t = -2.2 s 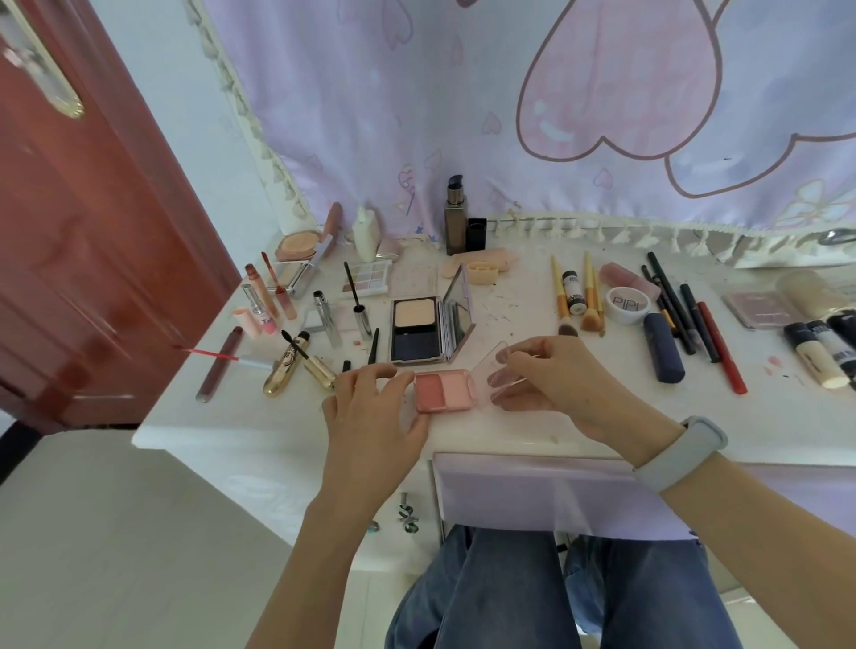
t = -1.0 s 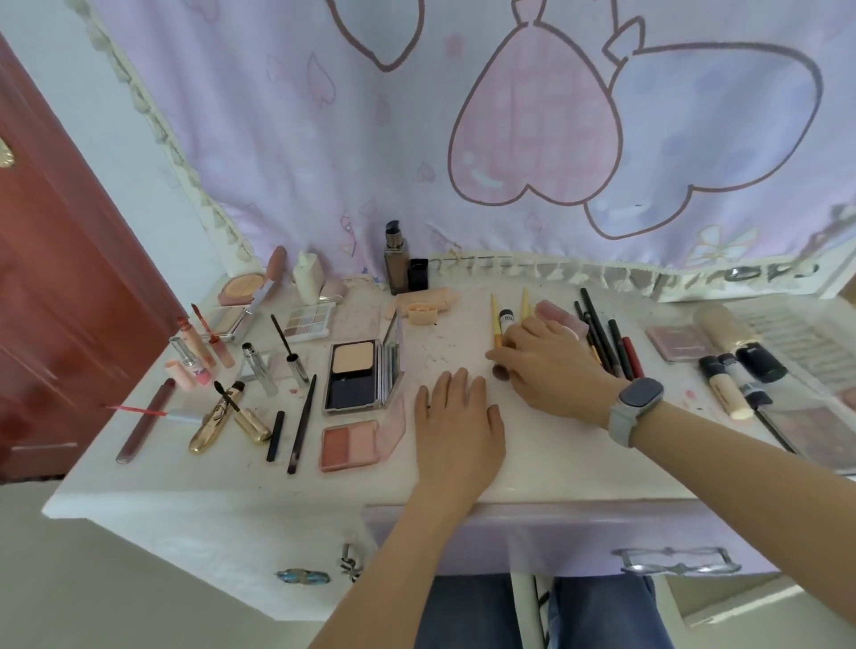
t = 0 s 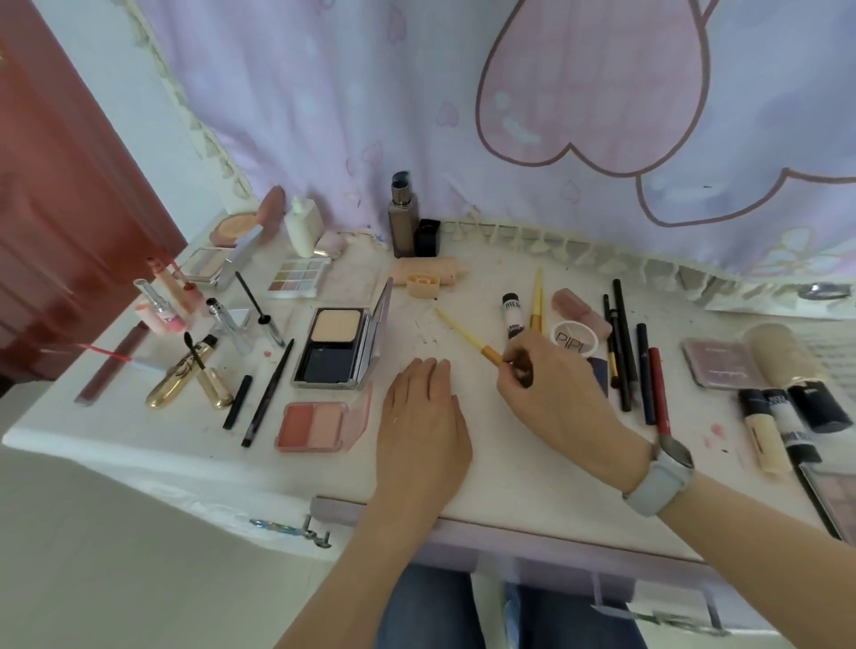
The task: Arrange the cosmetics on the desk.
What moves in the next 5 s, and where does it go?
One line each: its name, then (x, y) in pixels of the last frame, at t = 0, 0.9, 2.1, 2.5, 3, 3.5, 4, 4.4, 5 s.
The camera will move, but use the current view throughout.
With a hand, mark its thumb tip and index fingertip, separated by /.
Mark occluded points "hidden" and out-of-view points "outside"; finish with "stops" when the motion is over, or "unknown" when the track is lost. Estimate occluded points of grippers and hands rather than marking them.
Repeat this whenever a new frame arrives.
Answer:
yellow brush with brown bristles: (479, 345) (399, 375) stops
small white lip tint bottle: (515, 325) (497, 314) (504, 405) (508, 410) (512, 423) (505, 440) (507, 431) (512, 436) (499, 399)
black lip tint cap with applicator: (511, 301) (483, 304) (523, 400) (527, 407) (530, 420) (522, 440) (529, 425) (539, 431) (640, 386)
left hand: (446, 398)/(440, 370) (448, 421)/(443, 421) (528, 408)/(508, 388) (515, 408)/(516, 396) (520, 418)/(530, 429) (493, 409)/(525, 450) (508, 402)/(501, 438) (516, 415)/(506, 439) (501, 398)/(519, 405)
right hand: (501, 360)/(503, 355) (501, 314)/(498, 288) (507, 375)/(527, 392) (512, 383)/(529, 397) (522, 385)/(529, 407) (523, 395)/(509, 377) (535, 403)/(525, 397) (527, 428)/(521, 404) (644, 383)/(617, 364)

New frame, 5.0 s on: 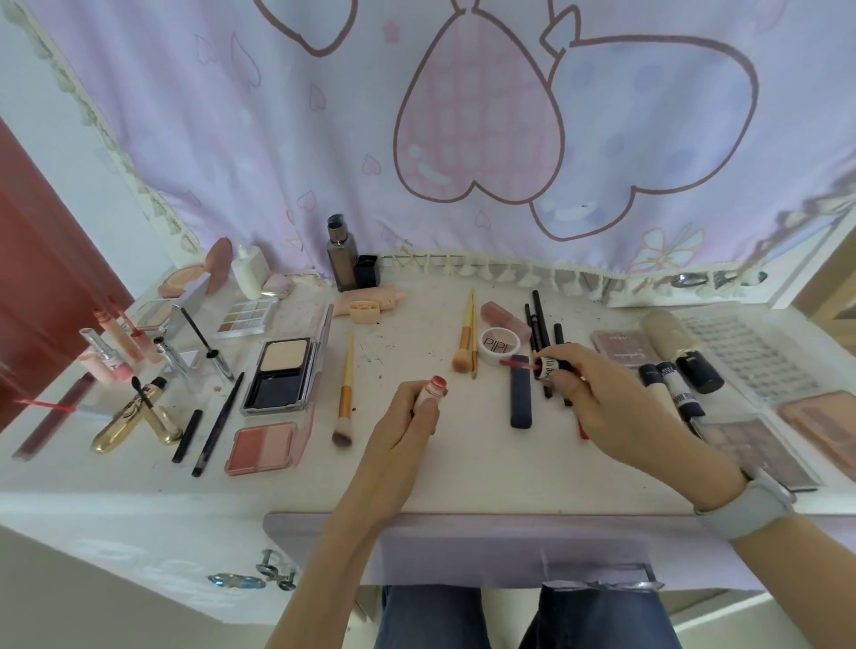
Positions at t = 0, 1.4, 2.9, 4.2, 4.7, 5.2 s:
small white lip tint bottle: (431, 395) (482, 401) stops
black lip tint cap with applicator: (546, 367) (502, 405) stops
yellow brush with golden bristles: (465, 336) (465, 336) (364, 371) (369, 385) stops
thin yellow brush: (475, 343) (475, 343) (456, 366) (382, 361) (380, 385) (380, 385)
pink liquid blush bottle: (495, 314) (495, 314) hidden hidden hidden (563, 289)
left hand: (430, 391)/(449, 397) (435, 415)/(438, 391) (412, 415)/(405, 415) (423, 415)/(412, 405) (414, 417)/(407, 412) (424, 409)/(418, 388)
right hand: (548, 364)/(526, 351) (518, 329)/(503, 311) (468, 342)/(450, 348) (431, 314)/(404, 320) (488, 304)/(512, 322) (566, 295)/(552, 271)

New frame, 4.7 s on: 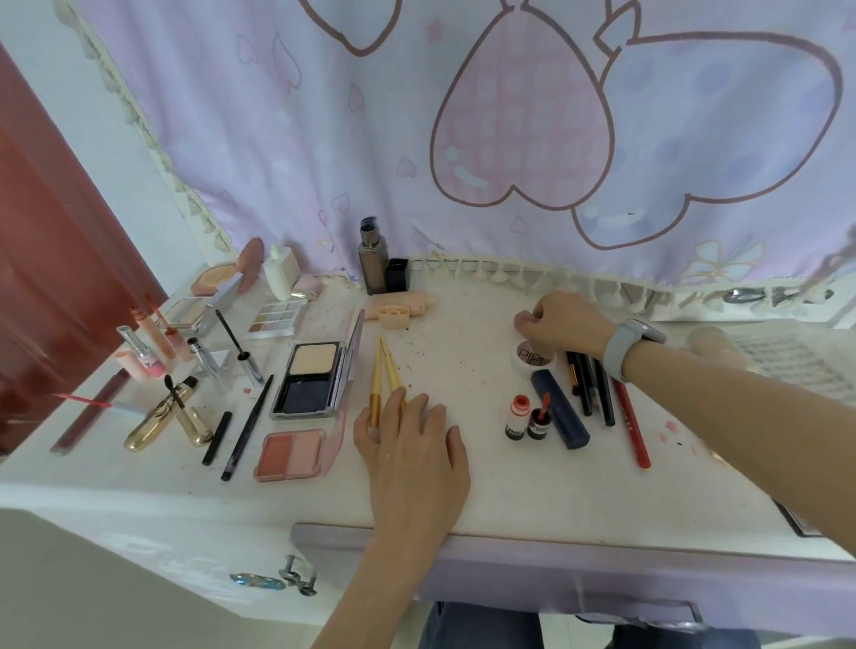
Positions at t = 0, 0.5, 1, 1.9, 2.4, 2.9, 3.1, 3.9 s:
pink liquid blush bottle: hidden (611, 303) (537, 512) (534, 481) (537, 481) (536, 478) (536, 474) (476, 429)
pink cap with applicator: hidden hidden (584, 505) (576, 479) (581, 477) (579, 472) (583, 467) (592, 452)
left hand: (446, 431)/(437, 424) (458, 424)/(451, 400) (575, 530)/(545, 481) (524, 440)/(518, 490) (529, 451)/(516, 495) (523, 444)/(515, 491) (522, 438)/(513, 486) (500, 440)/(493, 423)
right hand: (523, 313)/(548, 333) (615, 310)/(600, 284) (576, 453)/(563, 479) (572, 491)/(553, 455) (556, 487)/(558, 454) (554, 474)/(543, 449) (565, 480)/(555, 449) (578, 452)/(582, 446)

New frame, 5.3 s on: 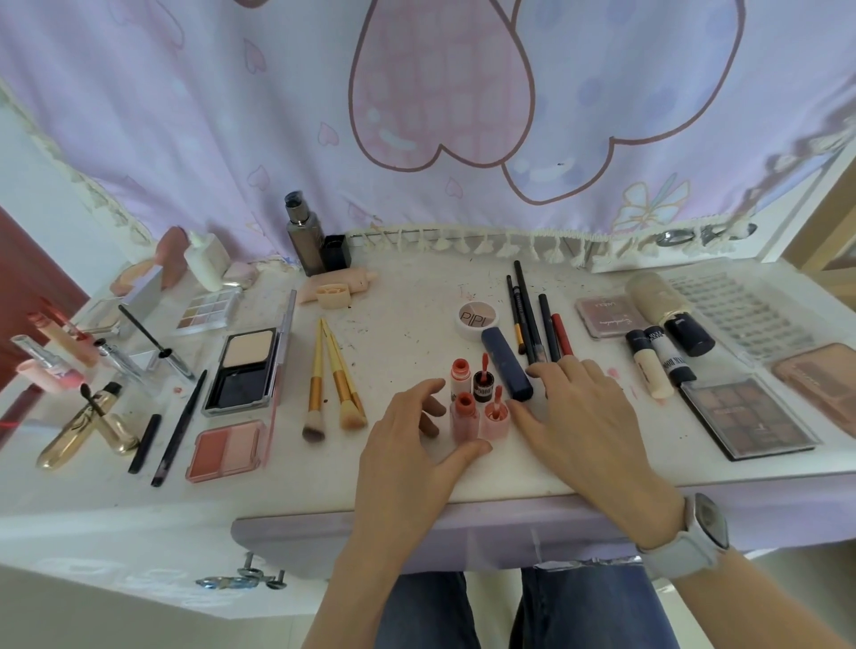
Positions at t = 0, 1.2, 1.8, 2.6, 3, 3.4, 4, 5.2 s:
dark purple bottle with white tip: (515, 380) (444, 295) (421, 288) (448, 340) (452, 344) stops
navy blue cap: (494, 343) (472, 282) (515, 264) (488, 328) (478, 351) stops
round white concealer pot: (476, 320) (476, 320) (476, 320) (476, 320) (476, 320) (479, 323) (457, 236) (420, 266)
clear round lid with lettering: (476, 314) (476, 314) (476, 314) (476, 314) (476, 314) (477, 315) (438, 237) (403, 265)
left hand: (494, 443)/(453, 381) (461, 295)/(464, 274) (429, 291)/(430, 273) (455, 346)/(460, 323) (449, 350)/(451, 318) (418, 338)/(418, 319) (459, 275)/(419, 181) (435, 283)/(402, 219)
right hand: (509, 408)/(534, 385) (481, 287)/(458, 269) (531, 260)/(512, 256) (488, 334)/(480, 307) (488, 346)/(472, 321) (470, 328)/(445, 295) (454, 213)/(424, 238) (403, 239)/(389, 261)

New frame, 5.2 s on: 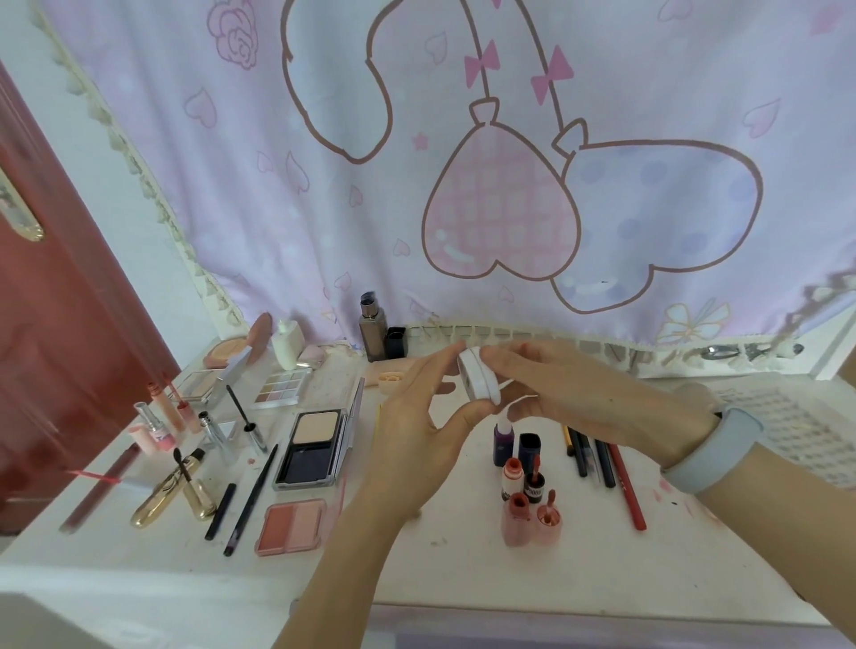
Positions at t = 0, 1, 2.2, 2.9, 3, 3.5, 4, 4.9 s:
round white concealer pot: (484, 375) (454, 409) (433, 405) (431, 415) stops
clear round lid with lettering: (471, 375) (485, 398) (433, 389) stops
small black brush with gold ferrule: (567, 439) (567, 439) (567, 439) (536, 390) (531, 378) (470, 374) (415, 480) (424, 456)
black makeup pencil: (579, 452) (579, 452) (579, 452) (579, 452) (579, 452) (579, 452) (592, 460) (609, 470)
left hand: (498, 393)/(472, 336) (457, 408)/(434, 390) (454, 455)/(448, 420) (480, 478)/(474, 481) (478, 474)/(472, 484) (442, 496)/(445, 482) (422, 543)/(417, 542) (473, 537)/(477, 523)
right hand: (472, 352)/(457, 368) (492, 405)/(487, 386) (539, 375)/(535, 367) (547, 399)/(546, 385) (540, 389)/(545, 381) (466, 350)/(459, 307) (407, 430)/(406, 431) (582, 413)/(595, 416)

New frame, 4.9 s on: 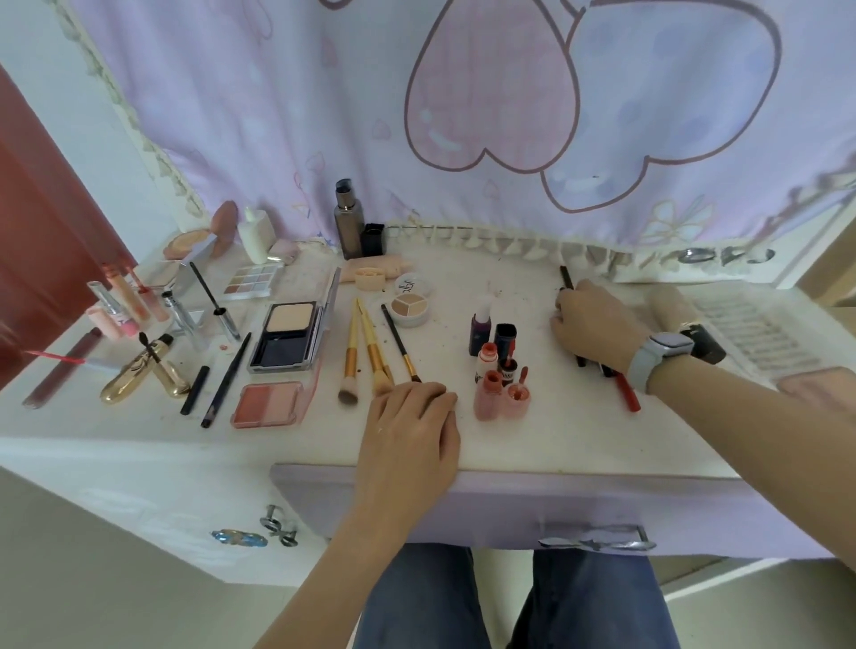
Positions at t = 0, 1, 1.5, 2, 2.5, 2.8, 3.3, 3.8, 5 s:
black makeup pencil: (579, 357) (572, 443) (547, 471) (560, 456) (516, 400) (463, 416) (470, 405) (481, 390) (481, 390)
black pencil cap: hidden (509, 461) (502, 473) (494, 485) (388, 437) (390, 414) (448, 402) (457, 394) hidden
long black makeup brush: (566, 277) (566, 277) (566, 277) (566, 277) (566, 277) (566, 277) (566, 277) (566, 277) (601, 222)
left hand: (447, 411)/(451, 403) (540, 476)/(545, 444) (531, 483)/(537, 476) (539, 486)/(539, 457) (402, 412)/(401, 394) (399, 424)/(405, 374) (431, 397)/(449, 356) (479, 454)/(472, 401) (469, 380)/(479, 350)
right hand: (558, 311)/(570, 315) (535, 445)/(552, 438) (546, 455)/(536, 450) (588, 438)/(551, 431) (530, 448)/(538, 452) (462, 442)/(467, 452) (460, 453)/(466, 437) (522, 459)/(525, 443) (671, 273)/(662, 273)

